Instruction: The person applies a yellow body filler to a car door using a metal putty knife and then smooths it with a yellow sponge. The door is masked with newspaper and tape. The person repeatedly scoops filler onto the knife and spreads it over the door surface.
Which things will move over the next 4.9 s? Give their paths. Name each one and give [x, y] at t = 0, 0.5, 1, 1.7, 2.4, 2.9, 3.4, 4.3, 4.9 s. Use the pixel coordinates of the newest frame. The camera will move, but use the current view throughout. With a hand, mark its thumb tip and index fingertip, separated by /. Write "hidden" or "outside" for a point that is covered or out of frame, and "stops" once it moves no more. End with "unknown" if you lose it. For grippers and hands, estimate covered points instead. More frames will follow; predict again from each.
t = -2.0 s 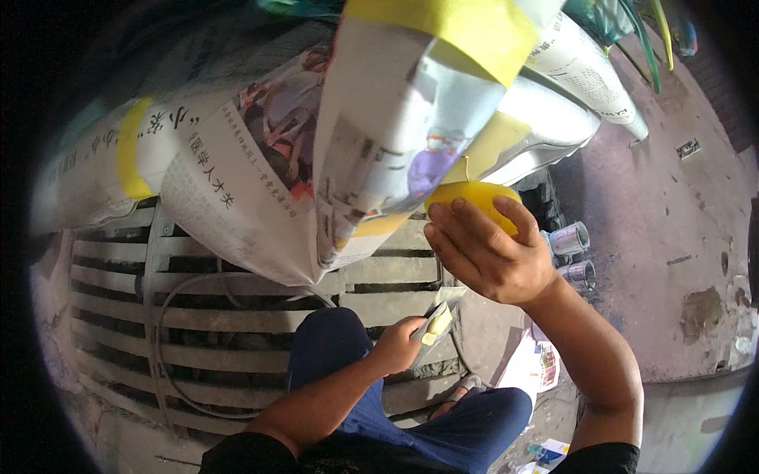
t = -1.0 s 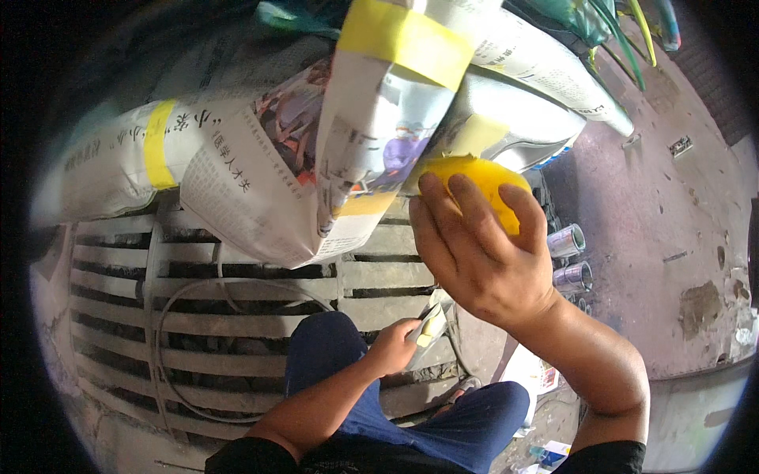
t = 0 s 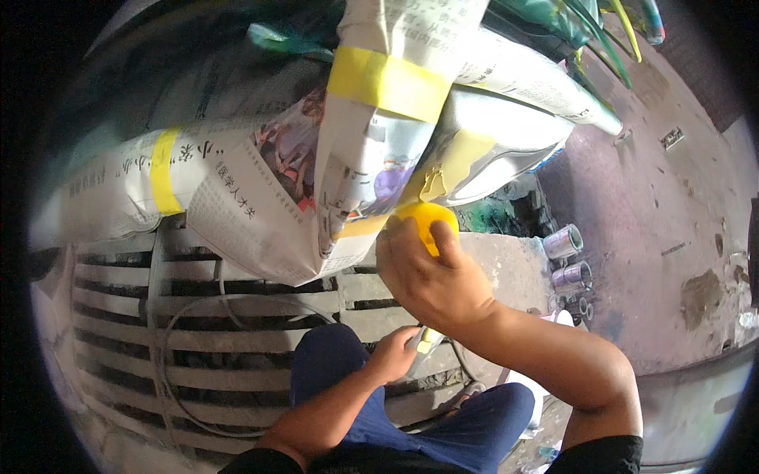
yellow plastic spreader: [427, 223] [436, 215] [443, 197] [439, 200] [443, 206] [432, 220] [449, 194] [440, 209] [435, 198]
metal putty knives with filler: [427, 342] [427, 337] [422, 342] [417, 345] [413, 347] [418, 344] [418, 345] [422, 347] [438, 326]
left hand: [410, 346]/[419, 332] [410, 347]/[418, 332] [403, 349]/[414, 333] [400, 353]/[411, 335] [398, 352]/[410, 336] [401, 355]/[410, 338] [401, 353]/[411, 335] [401, 360]/[408, 344] [418, 336]/[428, 318]
right hand: [407, 273]/[396, 243] [421, 260]/[406, 239] [420, 246]/[419, 223] [411, 245]/[412, 227] [417, 253]/[410, 235] [416, 259]/[403, 241] [415, 250]/[407, 214] [429, 244]/[411, 237] [437, 236]/[409, 237]

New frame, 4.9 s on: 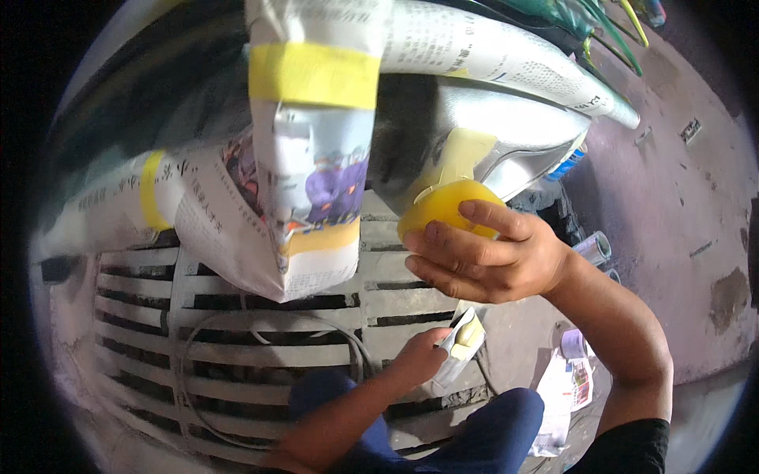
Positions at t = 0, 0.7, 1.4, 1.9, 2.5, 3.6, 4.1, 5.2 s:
yellow plastic spreader: [448, 209] [501, 290] [449, 355] [469, 203] [445, 208] [449, 225] [486, 170] [457, 326]
metal putty knives with filler: [461, 345] [407, 312] [387, 309] [398, 323] [401, 321] [401, 323] [401, 320] [392, 306]
left hand: [440, 354]/[451, 336] [392, 350]/[401, 312] [385, 345]/[381, 303] [393, 354]/[397, 322] [393, 355]/[397, 324] [391, 354]/[397, 323] [390, 353]/[395, 322] [388, 334]/[387, 300]
right hand: [452, 250]/[421, 252] [491, 309]/[516, 268] [451, 364]/[460, 326] [454, 255]/[422, 240] [443, 252]/[419, 235] [445, 267]/[424, 253] [470, 225]/[451, 202] [460, 343]/[484, 301]

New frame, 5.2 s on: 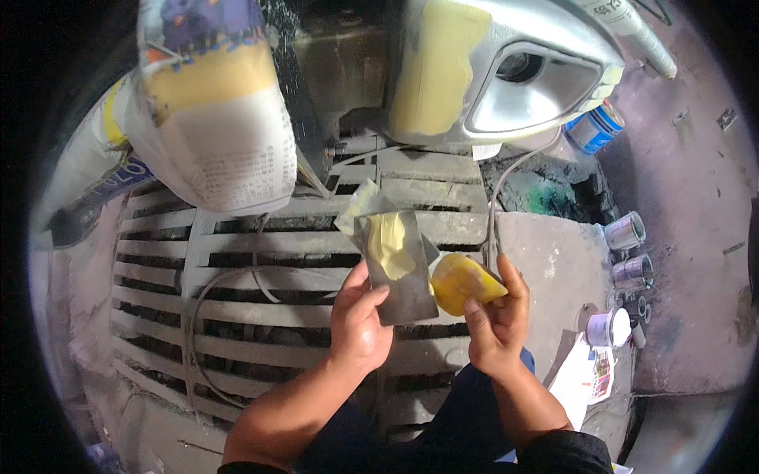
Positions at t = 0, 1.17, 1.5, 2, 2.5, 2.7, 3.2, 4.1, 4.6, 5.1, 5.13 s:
yellow plastic spreader: [466, 283] [552, 280] [612, 241] [558, 22] [455, 10] outside outside [492, 46] [478, 71] [470, 85] [473, 90]
metal putty knives with filler: [393, 255] [431, 297] [433, 330] [431, 317] [428, 305] [424, 302] [424, 297] [416, 298] [413, 314] [411, 307] [411, 306]
left hand: [384, 287]/[388, 249] [411, 322]/[408, 297] [417, 354]/[421, 332] [414, 336]/[421, 317] [412, 324]/[419, 305] [411, 323]/[417, 303] [410, 321]/[416, 300] [403, 317]/[408, 300] stops
right hand: [469, 305]/[501, 254] [562, 281]/[567, 246] [629, 244]/[632, 191] [597, 75]/outside [509, 60]/outside [528, 46]/outside [539, 47]/outside [524, 96]/[539, 11] [493, 116]/[512, 44] [501, 135]/[509, 55] [504, 139]/[511, 61]

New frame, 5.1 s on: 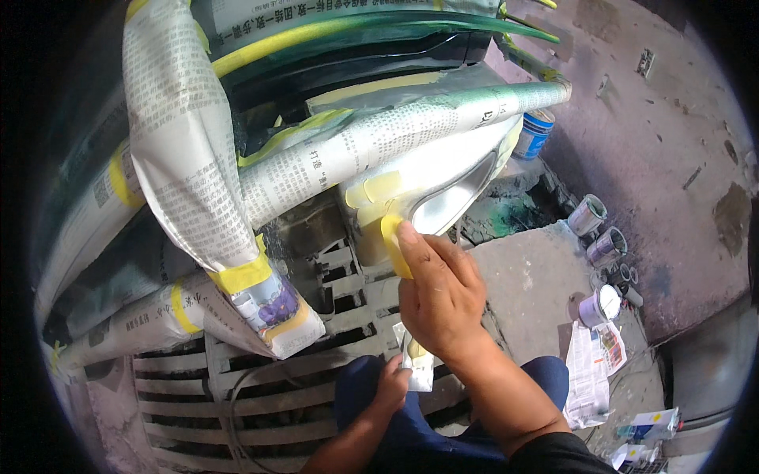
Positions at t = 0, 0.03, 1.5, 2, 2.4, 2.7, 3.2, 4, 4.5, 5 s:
yellow plastic spreader: [396, 245] [399, 247] [406, 252] [369, 236] [423, 193] [422, 179] [324, 263] [369, 247] [461, 178] [425, 212]
right hand: [425, 262]/[412, 225] [427, 263]/[415, 226] [429, 267]/[419, 229] [403, 258]/[385, 210] [461, 202]/[428, 166] [449, 198]/[420, 149] [367, 275]/[324, 232] [410, 268]/[389, 227] [481, 193]/[465, 162] [457, 217]/[431, 182]

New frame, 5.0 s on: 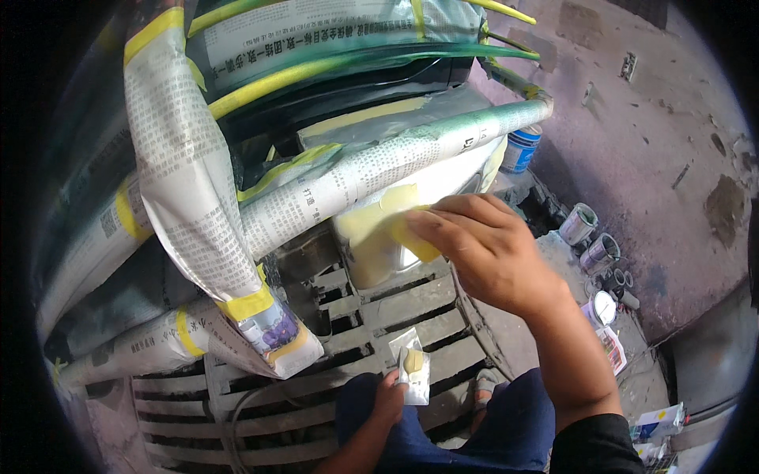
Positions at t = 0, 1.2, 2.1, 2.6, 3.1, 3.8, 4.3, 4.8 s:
yellow plastic spreader: [415, 237] [440, 243] [500, 297] [485, 347] [487, 349] [506, 350] [523, 267] [507, 164]
metal putty knives with filler: [412, 366] [411, 368] [417, 343] [426, 327] [427, 331] [435, 341] [429, 373] [418, 380]
left hand: [405, 387]/[406, 370] [404, 388]/[406, 371] [407, 370]/[408, 347] [424, 352]/[425, 325] [425, 358]/[424, 332] [431, 370]/[427, 344] [419, 391]/[421, 374] [410, 397]/[415, 383]
right hand: [446, 240]/[419, 209] [447, 247]/[458, 209] [502, 300]/[516, 265] [485, 358]/[499, 329] [501, 359]/[494, 338] [514, 349]/[514, 321] [534, 264]/[537, 230] [515, 169]/[521, 135]

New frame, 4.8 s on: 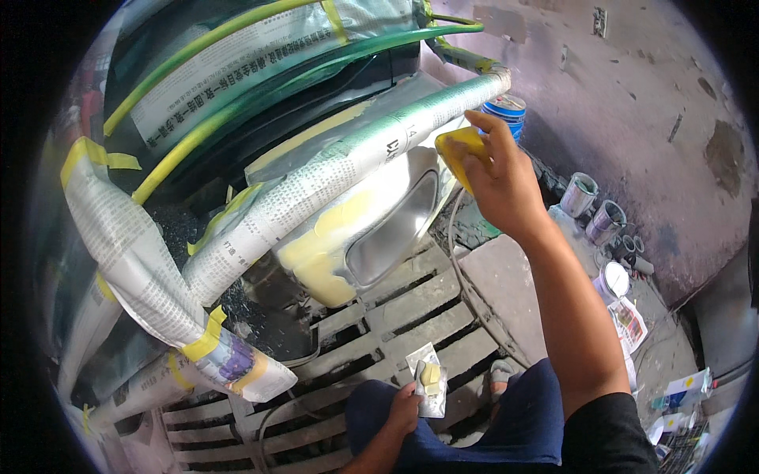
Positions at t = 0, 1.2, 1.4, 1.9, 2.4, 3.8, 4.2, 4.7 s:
yellow plastic spreader: [461, 154] [428, 203] [456, 178] [381, 241] [424, 232] [306, 237] [295, 291] [431, 170]
right hand: [472, 158]/[471, 120] [439, 216]/[436, 165] [465, 183]/[472, 141] [393, 259]/[394, 215] [423, 240]/[440, 199] [335, 255]/[294, 205] [341, 298]/[300, 261] [444, 183]/[439, 145]

